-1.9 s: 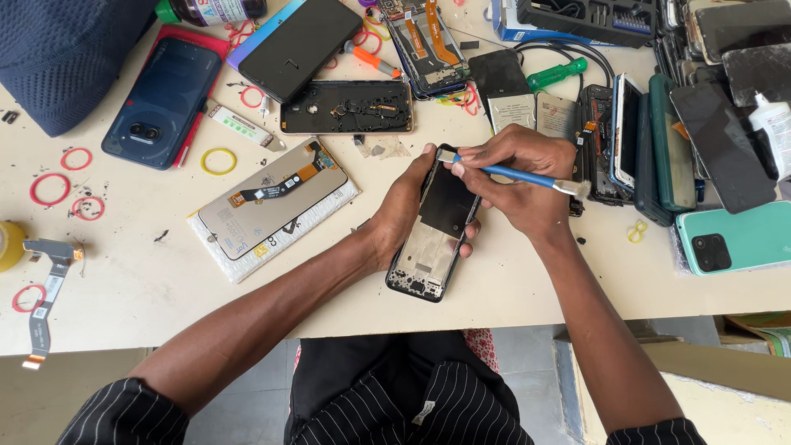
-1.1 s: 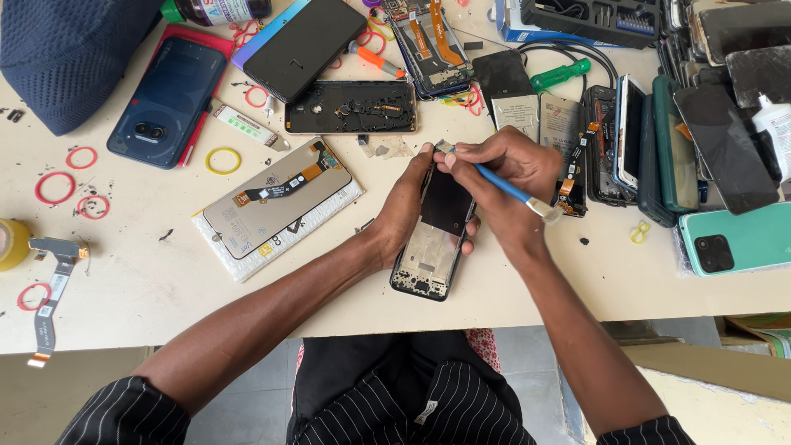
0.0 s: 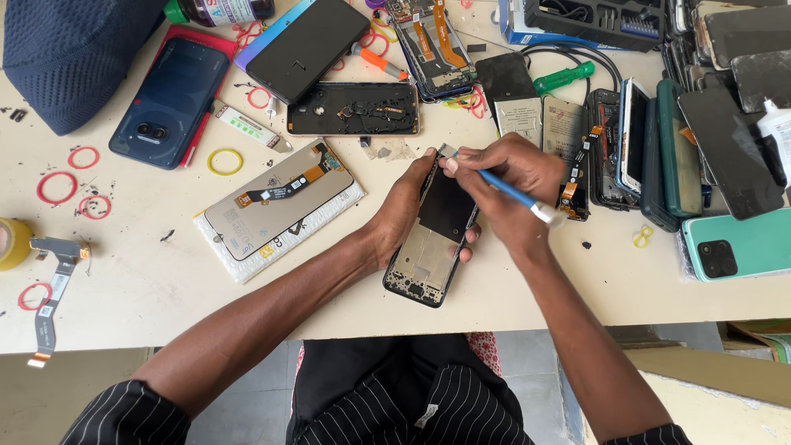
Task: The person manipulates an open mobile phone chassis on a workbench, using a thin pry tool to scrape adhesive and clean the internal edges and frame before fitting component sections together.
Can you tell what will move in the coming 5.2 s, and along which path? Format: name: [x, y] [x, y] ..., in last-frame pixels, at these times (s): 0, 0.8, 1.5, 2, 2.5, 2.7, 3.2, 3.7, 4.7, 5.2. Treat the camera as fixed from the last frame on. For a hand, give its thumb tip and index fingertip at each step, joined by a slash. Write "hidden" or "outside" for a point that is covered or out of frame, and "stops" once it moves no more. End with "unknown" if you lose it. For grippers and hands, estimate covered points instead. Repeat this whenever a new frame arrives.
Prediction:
open phone chassis: [434, 230] [437, 226] [436, 228] [435, 224] [436, 230] [438, 228] [442, 230] [444, 233] [435, 217] [415, 192]
blue-handled pry tool: [501, 184] [521, 175] [505, 184] [532, 176] [524, 185] [517, 186] [509, 182] [520, 178] [500, 155] [497, 172]
left hand: [432, 148]/[473, 188] [421, 148]/[476, 157] [424, 145]/[470, 181] [418, 145]/[473, 159] [391, 136]/[458, 147] [392, 137]/[455, 151] [401, 144]/[452, 156] [403, 146]/[451, 156] [381, 132]/[445, 155] [354, 120]/[410, 112]
right hand: [453, 158]/[462, 162] [475, 151]/[487, 147] [459, 160]/[470, 164] [488, 150]/[497, 156] [478, 155]/[490, 151] [473, 166]/[481, 160] [462, 162]/[469, 165] [470, 156]/[480, 162] [452, 143]/[462, 144] [461, 128]/[449, 128]

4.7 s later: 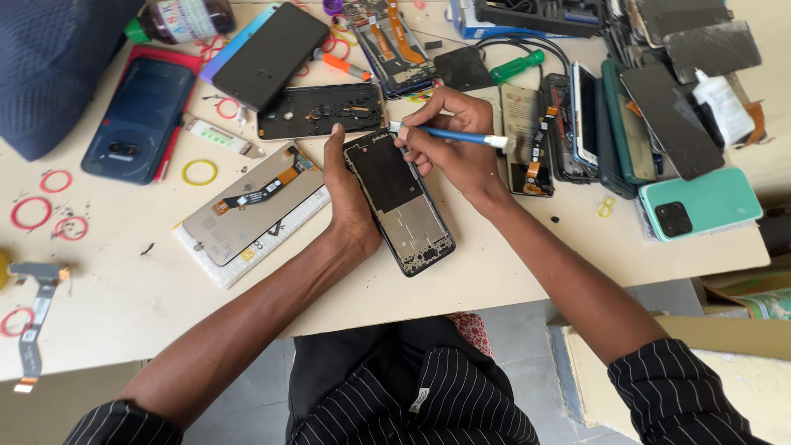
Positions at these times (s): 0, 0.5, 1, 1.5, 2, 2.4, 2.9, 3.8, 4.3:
open phone chassis: [399, 203] [375, 181] [404, 181] [402, 197] [401, 210] [405, 211] [414, 206] stops
blue-handled pry tool: [451, 135] [450, 151] [468, 144] [471, 148] [423, 175] [423, 174] [449, 163] [427, 184] [425, 194]
left hand: [334, 127]/[400, 141] [304, 118]/[359, 104] [291, 104]/[380, 96] [338, 112]/[424, 155] [360, 137]/[412, 182] [367, 155]/[414, 185] [370, 160]/[414, 179] [359, 148]/[410, 173] [361, 145]/[421, 168]
right hand: [404, 129]/[414, 128] [408, 113]/[399, 115] [411, 157]/[402, 142] [457, 124]/[438, 125] [380, 179]/[382, 169] [379, 186]/[385, 176] [402, 155]/[410, 151] [383, 170]/[395, 169] [381, 183]/[394, 180]

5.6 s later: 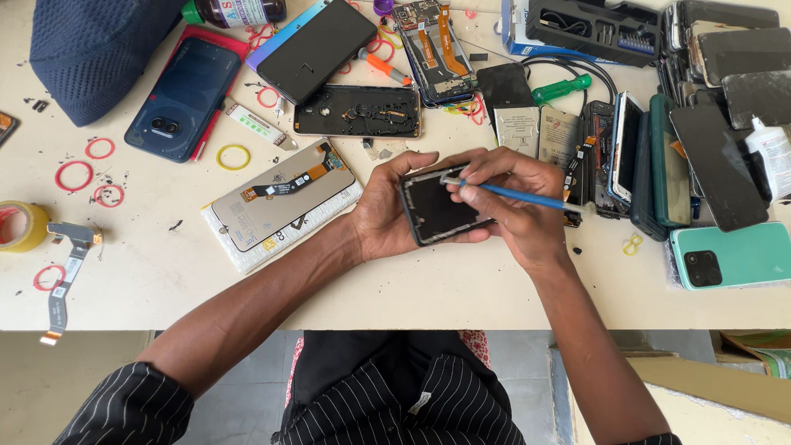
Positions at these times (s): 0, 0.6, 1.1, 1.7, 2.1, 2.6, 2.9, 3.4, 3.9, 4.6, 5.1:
blue-handled pry tool: [517, 195] [467, 221] [462, 232] [462, 239] [511, 180] [516, 185] [540, 165] [539, 170] [542, 178] [568, 160] [552, 170]
left hand: [431, 166]/[482, 150] [433, 153]/[472, 141] [429, 165]/[460, 149] [434, 157]/[456, 155] [431, 162]/[455, 165] [434, 157]/[467, 164] [436, 164]/[471, 165] [438, 165]/[474, 165] [440, 163]/[479, 166] [440, 161]/[482, 155] [441, 152]/[490, 155]
right hand: [463, 192]/[470, 179] [420, 215]/[426, 208] [419, 211]/[429, 207] [418, 222]/[428, 218] [463, 160]/[475, 162] [471, 170]/[478, 169] [495, 145]/[503, 147] [490, 151]/[500, 151] [491, 157]/[501, 158] [529, 125]/[536, 114] [499, 145]/[497, 140]

